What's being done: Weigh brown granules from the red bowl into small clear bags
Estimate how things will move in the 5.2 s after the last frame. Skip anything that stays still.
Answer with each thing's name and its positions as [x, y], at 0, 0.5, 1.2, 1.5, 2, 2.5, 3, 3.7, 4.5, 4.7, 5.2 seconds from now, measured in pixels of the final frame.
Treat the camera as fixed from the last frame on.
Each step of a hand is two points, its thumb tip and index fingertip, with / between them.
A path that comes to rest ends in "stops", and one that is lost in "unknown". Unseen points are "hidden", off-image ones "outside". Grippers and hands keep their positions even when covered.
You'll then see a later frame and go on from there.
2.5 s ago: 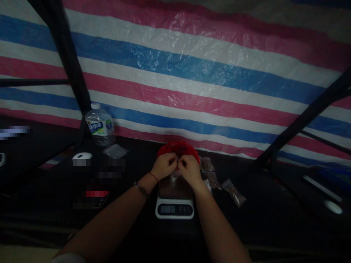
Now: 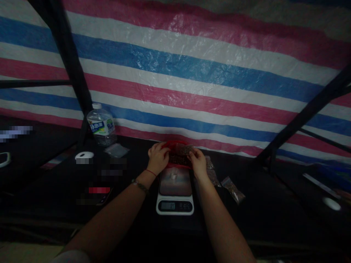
small clear zip bag for granules: [183, 150] [182, 151] [177, 150] [176, 149] [180, 146] [195, 161] [212, 182] hidden hidden hidden hidden
stack of empty clear bags: [206, 183] [206, 183] [206, 183] [206, 183] [206, 183] [206, 183] [206, 183] [206, 201] [221, 187] [222, 189] [222, 201]
left hand: [167, 153]/[170, 151] [164, 154]/[168, 145] [164, 153]/[168, 141] [164, 153]/[168, 142] [164, 154]/[168, 144] [184, 150]/[186, 148] [211, 175]/[208, 172] [206, 189]/[207, 186] [210, 189]/[206, 169] [211, 191]/[211, 173] [212, 195]/[217, 189]
right hand: [189, 152]/[190, 149] [188, 152]/[187, 147] [182, 146]/[178, 144] [182, 146]/[178, 144] [187, 147]/[184, 144] [202, 163]/[201, 160] [221, 182]/[220, 184] [212, 203]/[212, 192] [222, 195]/[226, 182] [222, 198]/[224, 183] [225, 200]/[222, 197]

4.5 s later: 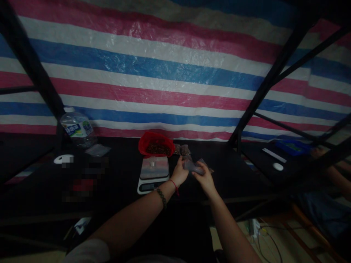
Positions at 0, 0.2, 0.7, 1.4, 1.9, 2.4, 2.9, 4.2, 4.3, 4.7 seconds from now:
stack of empty clear bags: [192, 167] [193, 167] [191, 176] [189, 181] [190, 174] [193, 173] [193, 174] [183, 172] stops
small clear zip bag for granules: [206, 166] [206, 166] [206, 166] [206, 166] [206, 166] [206, 166] [206, 166] [154, 141] [154, 140] [155, 146]
left hand: [185, 170]/[182, 155] [186, 172]/[186, 158] [185, 174]/[190, 169] [182, 177]/[185, 174] [183, 176]/[185, 173] [185, 171]/[187, 166] [185, 170]/[187, 169] [153, 139]/[154, 141] [152, 140]/[153, 142] [154, 146]/[155, 148]
right hand: [193, 173]/[197, 162] [193, 174]/[196, 164] [195, 176]/[194, 174] [193, 180]/[191, 178] [195, 177]/[192, 175] [195, 176]/[194, 175] [195, 174]/[192, 173] [163, 144]/[158, 137] [158, 145]/[155, 140] [155, 149]/[153, 147]

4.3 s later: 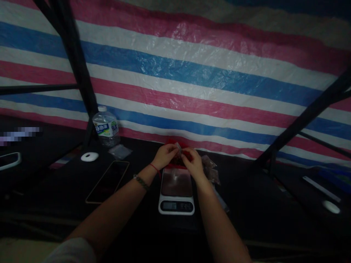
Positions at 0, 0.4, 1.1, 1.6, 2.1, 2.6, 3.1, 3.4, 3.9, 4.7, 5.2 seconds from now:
small clear zip bag for granules: [179, 150] [179, 156] [180, 157] [182, 154] [182, 156] [181, 157] [180, 153] [180, 152] [186, 152] [197, 165] [213, 199]
left hand: [179, 150]/[179, 152] [179, 157]/[180, 158] [176, 157]/[175, 160] [175, 153]/[174, 155] [169, 152]/[170, 151] [169, 154]/[170, 151] [170, 155]/[168, 147] [169, 155]/[168, 146] [170, 155]/[170, 147] [191, 163]/[193, 162] [208, 193]/[210, 189]
right hand: [184, 156]/[182, 151] [180, 160]/[178, 157] [187, 158]/[185, 159] [187, 156]/[188, 150] [188, 156]/[188, 152] [188, 155]/[184, 153] [184, 149]/[181, 148] [186, 149]/[183, 147] [194, 153]/[195, 154] [204, 171]/[203, 161] [223, 206]/[219, 198]

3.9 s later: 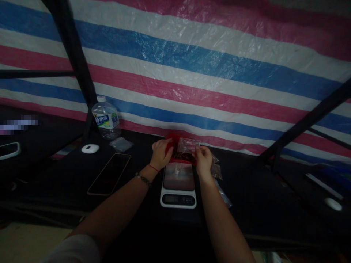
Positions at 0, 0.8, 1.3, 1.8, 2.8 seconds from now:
stack of empty clear bags: [223, 194] [223, 194] [223, 194] [236, 209] [260, 214]
small clear zip bag for granules: [189, 146] [201, 160] [215, 194] hidden hidden
left hand: [172, 149]/[172, 141] [195, 158]/[196, 156] [210, 188]/[212, 184] [212, 186]/[213, 186] [218, 194]/[218, 174]
right hand: [197, 148]/[198, 149] [207, 166]/[207, 156] [225, 201]/[221, 193] [221, 200]/[221, 188] [232, 198]/[230, 189]

